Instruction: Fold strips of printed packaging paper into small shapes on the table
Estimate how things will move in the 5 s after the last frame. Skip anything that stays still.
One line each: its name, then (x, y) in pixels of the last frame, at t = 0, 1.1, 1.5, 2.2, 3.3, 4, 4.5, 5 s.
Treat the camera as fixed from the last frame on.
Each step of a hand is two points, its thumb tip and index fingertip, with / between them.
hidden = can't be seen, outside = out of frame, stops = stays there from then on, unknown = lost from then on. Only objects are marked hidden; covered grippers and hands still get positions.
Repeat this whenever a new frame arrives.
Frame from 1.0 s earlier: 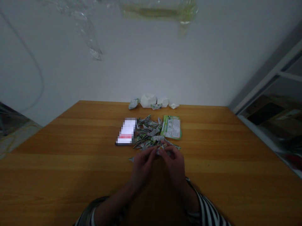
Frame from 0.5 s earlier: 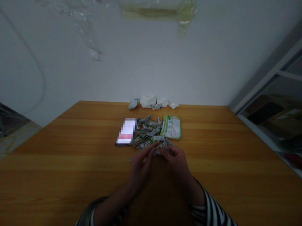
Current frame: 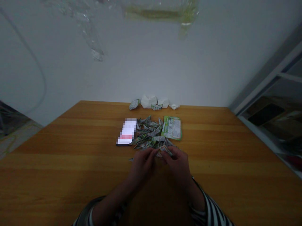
small green and white printed paper piece: (160, 153) (159, 154) (159, 154) (160, 150) (159, 159) (158, 154) (161, 152) (163, 152)
left hand: (158, 150)/(156, 161) (157, 153)/(159, 148) (158, 154)/(156, 154) (160, 152)/(157, 147) (153, 147)/(159, 154) (157, 148)/(156, 156) (158, 153)/(162, 151) (164, 158)/(168, 159)
right hand: (162, 152)/(161, 152) (166, 154)/(162, 154) (163, 156)/(162, 154) (164, 149)/(164, 154) (163, 160)/(164, 159) (160, 157)/(159, 149) (160, 153)/(159, 148) (163, 149)/(160, 148)

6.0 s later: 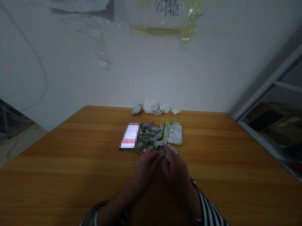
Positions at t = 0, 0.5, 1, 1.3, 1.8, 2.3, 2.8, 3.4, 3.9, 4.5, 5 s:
small green and white printed paper piece: (163, 156) (163, 164) (164, 158) (162, 158) (162, 158) (161, 157) (163, 158) (165, 158) (165, 157) (161, 155) (163, 158)
left hand: (161, 157)/(165, 156) (161, 158)/(162, 159) (161, 161)/(163, 152) (162, 167)/(163, 152) (163, 164)/(164, 152) (159, 152)/(158, 150) (161, 163)/(162, 153) (156, 164)/(162, 156) (160, 159)/(161, 155) (155, 149)/(154, 141) (160, 153)/(161, 154)
right hand: (166, 159)/(163, 143) (167, 158)/(164, 154) (163, 165)/(162, 153) (165, 160)/(163, 153) (166, 155)/(165, 156) (166, 154)/(164, 149) (166, 160)/(164, 149) (166, 162)/(165, 152) (165, 157)/(164, 151) (171, 152)/(170, 139) (164, 158)/(164, 152)

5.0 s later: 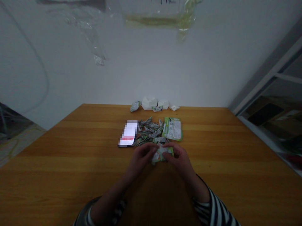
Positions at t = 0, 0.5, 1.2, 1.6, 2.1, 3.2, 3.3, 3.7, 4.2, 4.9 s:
small green and white printed paper piece: (162, 154) (159, 151) (163, 155) (163, 156) (163, 162) (159, 151) (157, 152) (156, 155) (158, 156) (161, 154)
left hand: (158, 150)/(159, 150) (158, 158)/(157, 147) unknown
right hand: (163, 154)/(163, 148) (164, 157)/(162, 145) (163, 155)/(162, 154) (167, 153)/(160, 152) (168, 151)/(162, 148) (166, 154)/(161, 151) (163, 156)/(159, 152) (160, 157)/(155, 157) (157, 159)/(161, 150) (166, 155)/(164, 152)

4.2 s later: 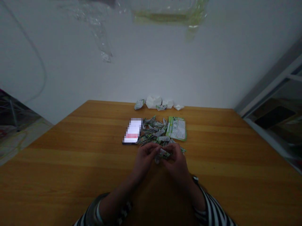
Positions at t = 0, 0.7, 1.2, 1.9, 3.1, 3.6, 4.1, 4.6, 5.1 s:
small green and white printed paper piece: (162, 154) (165, 153) (165, 157) (169, 152) (167, 152) (164, 150) (166, 152) (165, 152) (165, 155)
left hand: (161, 148)/(161, 149) (161, 146)/(164, 144) (162, 157)/(166, 146) (166, 159)/(172, 149) (162, 150)/(166, 148) (161, 154)/(164, 145) (163, 158)/(166, 151) (162, 148)/(163, 144) (166, 152)/(164, 156)
right hand: (161, 158)/(166, 149) (171, 155)/(168, 151) (173, 155)/(163, 153) (167, 152)/(170, 150) (172, 151)/(170, 151) (169, 155)/(168, 147) (170, 155)/(170, 151) (170, 151)/(171, 151) (168, 154)/(168, 149)

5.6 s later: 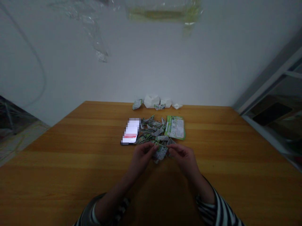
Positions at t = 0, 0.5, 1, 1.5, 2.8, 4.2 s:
left hand: (160, 147)/(158, 152) (162, 149)/(159, 156) (161, 147)/(165, 148) (161, 148)/(162, 145) (163, 151)/(164, 149) (161, 147)/(162, 145)
right hand: (169, 149)/(167, 147) (169, 152)/(168, 159) (159, 163)/(157, 163) (167, 154)/(165, 154) (166, 152)/(165, 149) (166, 150)/(170, 153)

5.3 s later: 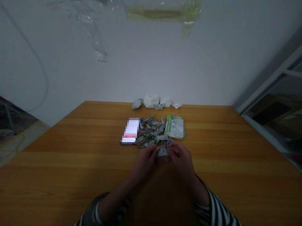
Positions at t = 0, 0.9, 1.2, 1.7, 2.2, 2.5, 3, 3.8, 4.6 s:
left hand: (161, 148)/(160, 157) (166, 153)/(172, 151) (165, 156)/(168, 149) (159, 148)/(162, 148) unknown
right hand: (166, 149)/(168, 148) (167, 148)/(163, 142) (165, 152)/(161, 141) (169, 152)/(163, 150) (164, 152)/(162, 153) (166, 151)/(163, 154) (165, 151)/(161, 151) (175, 149)/(172, 149) (174, 150)/(173, 149)

